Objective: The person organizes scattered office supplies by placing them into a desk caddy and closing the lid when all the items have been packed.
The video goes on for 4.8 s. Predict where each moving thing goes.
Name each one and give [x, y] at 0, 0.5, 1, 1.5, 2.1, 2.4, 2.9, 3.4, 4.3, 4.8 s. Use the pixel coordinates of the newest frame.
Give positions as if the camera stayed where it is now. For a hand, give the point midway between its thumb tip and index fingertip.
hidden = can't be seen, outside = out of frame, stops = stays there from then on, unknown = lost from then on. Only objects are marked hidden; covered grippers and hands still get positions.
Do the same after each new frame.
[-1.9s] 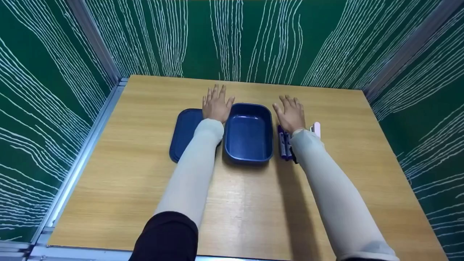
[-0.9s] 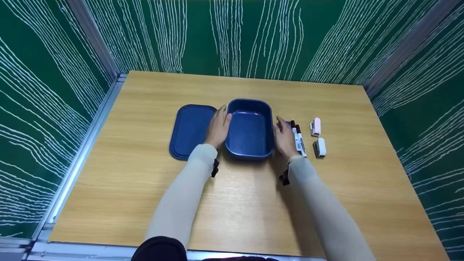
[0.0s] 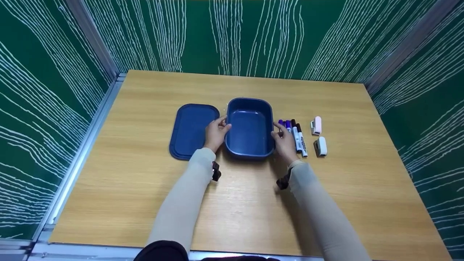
white marker with blue cap: [281, 124] [281, 124] [280, 133] [280, 134] [280, 133] [281, 130] [280, 126] [271, 124] [251, 123] [237, 126]
right hand: [283, 125] [292, 125] [290, 137] [291, 138] [290, 138] [291, 135] [290, 128] [283, 125] [263, 124] [249, 127]

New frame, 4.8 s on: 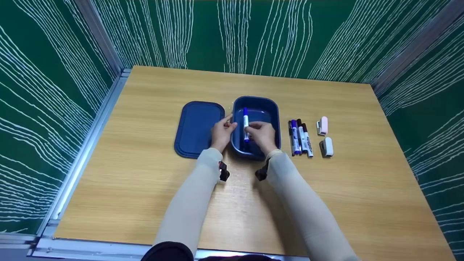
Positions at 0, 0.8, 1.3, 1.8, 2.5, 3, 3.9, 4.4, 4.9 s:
white marker with blue cap: [246, 125] [238, 132] [237, 134] stops
white marker with black cap: [307, 140] [307, 140] [307, 140] [307, 140] [307, 140] [307, 140] [307, 140] [318, 140] [315, 140]
right hand: [255, 126] [247, 133] [246, 137] [246, 137] [284, 109] [303, 132] [298, 137] stops

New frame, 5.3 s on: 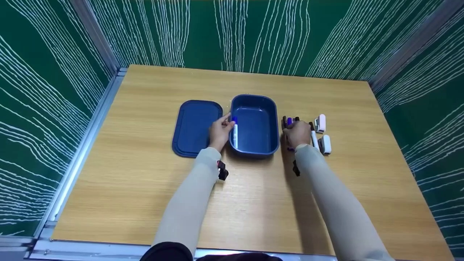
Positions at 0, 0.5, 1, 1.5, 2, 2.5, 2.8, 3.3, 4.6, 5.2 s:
slim black pen: [285, 131] [286, 128] [278, 124] [264, 124] [251, 127] [243, 131] [242, 133] stops
right hand: [294, 130] [295, 124] [287, 119] [273, 120] [260, 123] [253, 128] [251, 130] [250, 132] [269, 111] [302, 121]

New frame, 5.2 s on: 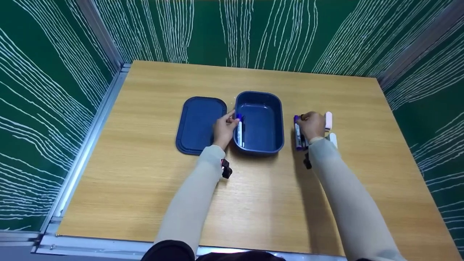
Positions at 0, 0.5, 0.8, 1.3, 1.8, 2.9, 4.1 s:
labeled marker with blue cap: [297, 133] [297, 133] [297, 132] [296, 133] [295, 131] [286, 122] [267, 124]
right hand: [308, 118] [304, 127] [305, 127] [304, 130] [304, 124] [296, 115] [277, 118]

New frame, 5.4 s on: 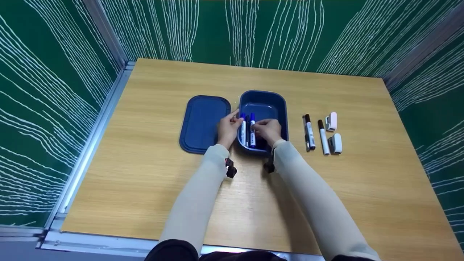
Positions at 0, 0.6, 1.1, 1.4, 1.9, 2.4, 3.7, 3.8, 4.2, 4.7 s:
right hand: [263, 125] [261, 127] [261, 126] [272, 114] [317, 107] [318, 124] [314, 131] stops

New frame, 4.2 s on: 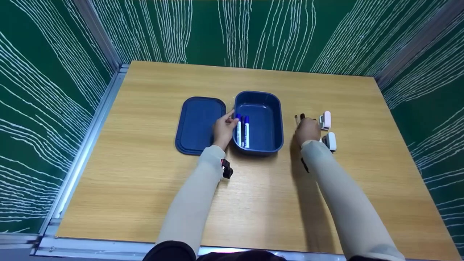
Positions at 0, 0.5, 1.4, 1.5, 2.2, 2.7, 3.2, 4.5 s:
thin clear ballpoint pen: [298, 130] [297, 130] [296, 128] [296, 128] [290, 123] [283, 121] [270, 122] [253, 132]
right hand: [309, 129] [308, 129] [304, 125] [304, 123] [300, 119] [291, 116] [279, 117] [261, 129]

